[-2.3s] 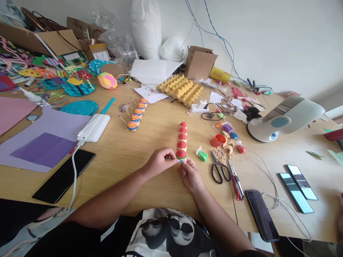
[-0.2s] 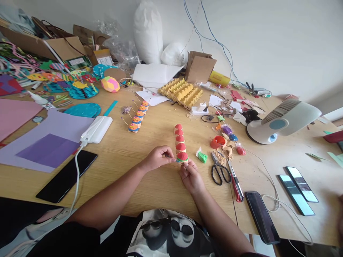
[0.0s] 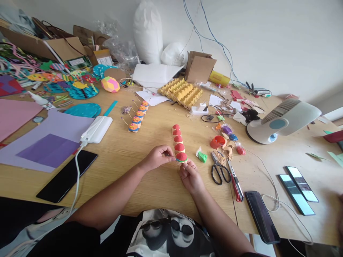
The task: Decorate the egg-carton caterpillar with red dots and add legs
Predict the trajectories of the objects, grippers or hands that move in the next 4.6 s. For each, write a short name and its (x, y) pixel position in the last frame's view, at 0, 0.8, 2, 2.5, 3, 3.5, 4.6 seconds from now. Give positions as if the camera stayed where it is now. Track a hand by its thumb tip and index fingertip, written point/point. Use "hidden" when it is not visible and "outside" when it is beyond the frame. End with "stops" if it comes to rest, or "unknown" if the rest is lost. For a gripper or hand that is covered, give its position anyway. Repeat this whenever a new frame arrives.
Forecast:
small blue sculpting tool: (176, 159) (177, 162) (173, 150) stops
left hand: (176, 158)/(171, 157) (177, 162)/(170, 156) (177, 153)/(174, 157) (179, 157)/(178, 160) stops

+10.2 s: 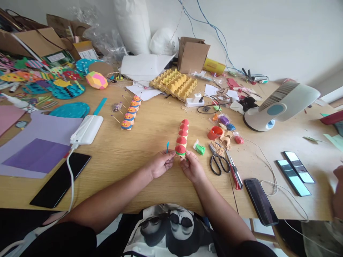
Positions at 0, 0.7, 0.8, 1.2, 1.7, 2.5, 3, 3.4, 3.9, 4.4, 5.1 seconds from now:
right hand: (187, 151)/(186, 156) (185, 153)/(183, 156) (183, 154)/(182, 156) (185, 153)/(184, 155) (183, 155)/(183, 157) stops

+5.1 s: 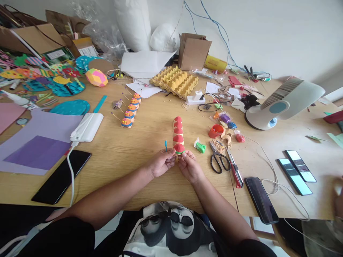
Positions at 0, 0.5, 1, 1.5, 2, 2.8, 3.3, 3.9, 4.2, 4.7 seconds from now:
left hand: (175, 150)/(170, 156) (177, 151)/(173, 156) (176, 151)/(172, 156) (178, 154)/(178, 155) (176, 153)/(174, 156) (176, 151)/(175, 155) (177, 153)/(175, 156) (174, 148)/(169, 156) (176, 149)/(171, 157) (177, 150)/(174, 157)

